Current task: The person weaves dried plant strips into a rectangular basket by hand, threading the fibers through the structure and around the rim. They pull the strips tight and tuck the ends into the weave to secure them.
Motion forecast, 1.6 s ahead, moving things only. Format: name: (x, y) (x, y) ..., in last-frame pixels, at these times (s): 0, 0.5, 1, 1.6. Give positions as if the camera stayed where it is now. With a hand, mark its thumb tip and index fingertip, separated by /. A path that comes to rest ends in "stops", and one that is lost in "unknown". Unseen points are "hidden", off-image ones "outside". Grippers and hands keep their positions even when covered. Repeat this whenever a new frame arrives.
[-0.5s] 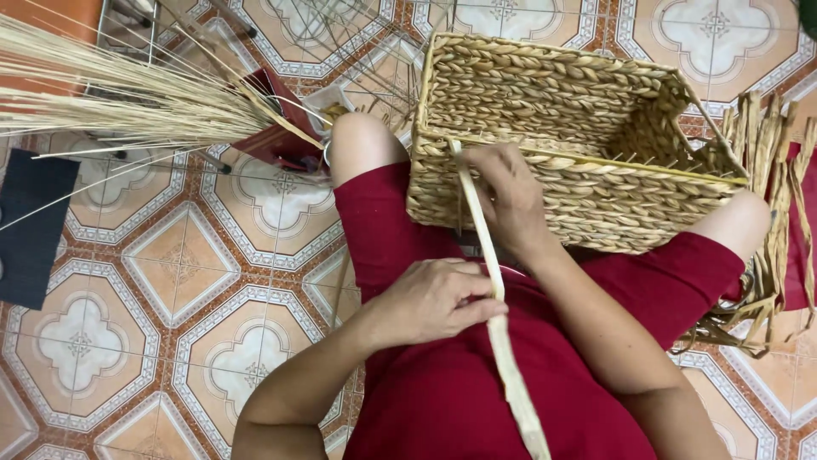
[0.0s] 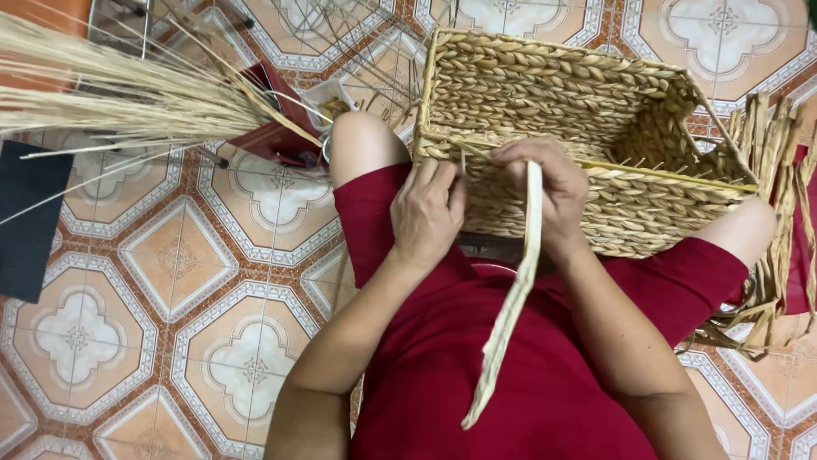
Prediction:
pale dried plant strip: (522, 284) (519, 292) (468, 273) (468, 277)
small metal scissors: hidden hidden (763, 244) (755, 287)
left hand: (461, 179)/(453, 177) (453, 199)/(456, 187) (469, 201)/(476, 194) (472, 208)/(475, 189)
right hand: (505, 169)/(504, 158) (486, 253)/(476, 236) (747, 270)/(753, 267) (751, 285)/(764, 270)

